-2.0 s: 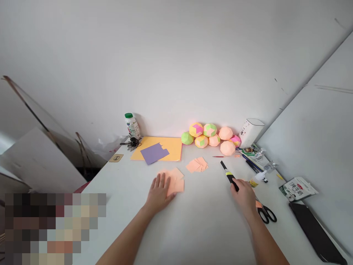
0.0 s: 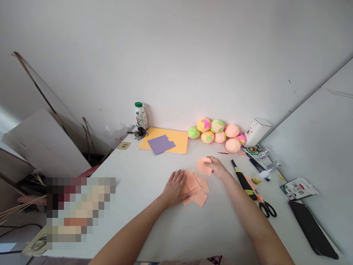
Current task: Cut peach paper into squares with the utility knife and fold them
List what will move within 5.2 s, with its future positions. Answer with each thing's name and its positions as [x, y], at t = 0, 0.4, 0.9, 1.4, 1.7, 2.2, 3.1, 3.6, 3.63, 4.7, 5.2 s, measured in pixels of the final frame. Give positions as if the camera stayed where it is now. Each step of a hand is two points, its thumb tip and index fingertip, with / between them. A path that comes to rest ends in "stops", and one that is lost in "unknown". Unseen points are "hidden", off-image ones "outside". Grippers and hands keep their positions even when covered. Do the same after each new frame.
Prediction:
large pile of peach paper squares: [195, 188] [195, 188] [195, 189] [193, 190] [192, 190] [192, 192] [193, 199] [194, 202] [194, 202] [197, 205] [198, 205]
small pile of peach paper squares: [204, 166] [208, 173] hidden hidden hidden hidden hidden hidden hidden hidden hidden
left hand: [191, 194]/[187, 175] [189, 187]/[190, 173] [193, 195]/[189, 171] [191, 200]/[188, 172] [191, 201]/[183, 172] [189, 189]/[186, 170] [189, 206]/[188, 186] [188, 202]/[189, 199] [188, 202]/[190, 198] [188, 204]/[188, 200] [190, 203]/[197, 194]
right hand: [203, 162]/[203, 160] [208, 166]/[202, 169] [197, 193]/[198, 177] [193, 197]/[192, 183] [193, 196]/[189, 181] [196, 193]/[189, 183] [198, 206]/[193, 188] [198, 206]/[195, 184] [197, 206]/[196, 184] [203, 205]/[197, 194] [201, 206]/[196, 192]

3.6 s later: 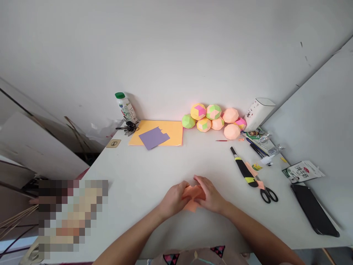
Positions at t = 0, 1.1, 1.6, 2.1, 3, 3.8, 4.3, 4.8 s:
large pile of peach paper squares: [192, 196] [196, 198] [196, 198] [198, 196] [201, 198] [201, 198] [194, 195] [194, 194]
small peach paper scrap: [241, 139] [241, 139] [241, 139] [238, 148] [232, 166] stops
small peach paper scrap: [261, 185] [261, 185] [261, 185] [261, 185] [261, 185] [243, 172] [230, 172] [230, 172]
left hand: [186, 196]/[188, 192] [186, 198]/[186, 194] [189, 197]/[195, 187] [189, 197]/[191, 176] [189, 197]/[195, 179] [189, 197]/[195, 179] [185, 191]/[183, 178] [192, 204]/[185, 188]
right hand: [196, 199]/[193, 177] [202, 197]/[195, 187] [200, 199]/[194, 186] [235, 137]/[238, 133] [236, 172]/[229, 167] [249, 173]/[245, 168] [199, 197]/[196, 182] [197, 201]/[193, 179]

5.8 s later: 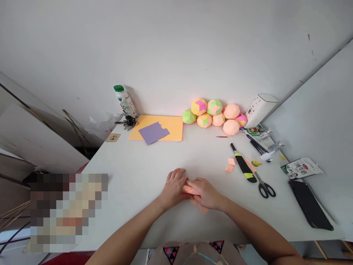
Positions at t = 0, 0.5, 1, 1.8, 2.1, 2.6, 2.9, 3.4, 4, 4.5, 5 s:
large pile of peach paper squares: [191, 191] [191, 184] [194, 177] [194, 185] [195, 180] [195, 182] [194, 184] [193, 179] [192, 179] [191, 178] [194, 180]
left hand: [192, 196]/[189, 182] [194, 190]/[195, 177] [191, 183]/[186, 171] [191, 189]/[192, 173] [189, 186]/[192, 177] [190, 191]/[196, 177] [188, 186]/[195, 184] [187, 182]/[193, 179] [185, 186]/[188, 168] [187, 183]/[194, 177] [191, 187]/[202, 179]
right hand: [194, 195]/[184, 185] [197, 189]/[190, 178] [202, 189]/[202, 168] [204, 188]/[195, 180] [203, 184]/[201, 169] [199, 188]/[196, 172] [201, 185]/[194, 181] [200, 183]/[196, 172] [199, 184]/[198, 170] [199, 184]/[195, 172] [200, 184]/[191, 178]

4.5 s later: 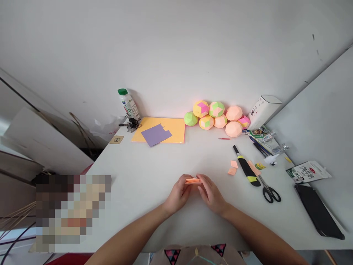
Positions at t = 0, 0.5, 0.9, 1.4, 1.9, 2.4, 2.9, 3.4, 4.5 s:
left hand: [189, 186]/[195, 180] [192, 190]/[203, 182] [192, 187]/[200, 180] [187, 185]/[190, 182] [188, 188]/[193, 173] [190, 190]/[195, 179] [192, 188]/[192, 175] [193, 186]/[194, 179] [191, 190]/[198, 180]
right hand: [201, 187]/[196, 174] [202, 187]/[193, 181] [198, 189]/[191, 178] [206, 184]/[198, 180] [204, 185]/[203, 171] [200, 191]/[196, 177] [202, 186]/[199, 173] [201, 186]/[201, 172] [201, 188]/[193, 185]

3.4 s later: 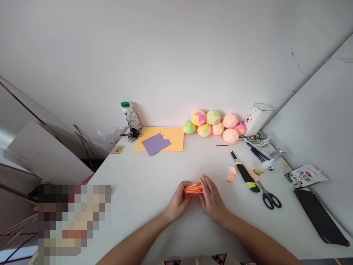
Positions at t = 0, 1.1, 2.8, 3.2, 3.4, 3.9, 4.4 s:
left hand: [192, 194]/[193, 186] [190, 198]/[197, 187] [190, 195]/[190, 181] [192, 195]/[191, 178] [193, 193]/[191, 179] [189, 186]/[190, 182] unknown
right hand: [201, 193]/[200, 178] [200, 195]/[192, 192] [203, 194]/[200, 183] [204, 194]/[198, 184] [201, 196]/[198, 183] [190, 211]/[195, 183] [198, 195]/[192, 187]

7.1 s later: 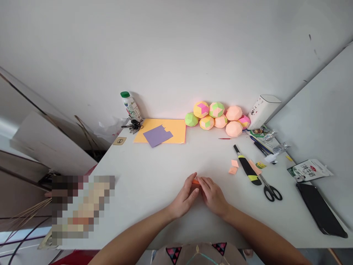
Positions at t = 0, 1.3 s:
left hand: [198, 190]/[197, 174] [197, 185]/[199, 187]
right hand: [203, 188]/[195, 177] [196, 199]/[192, 181]

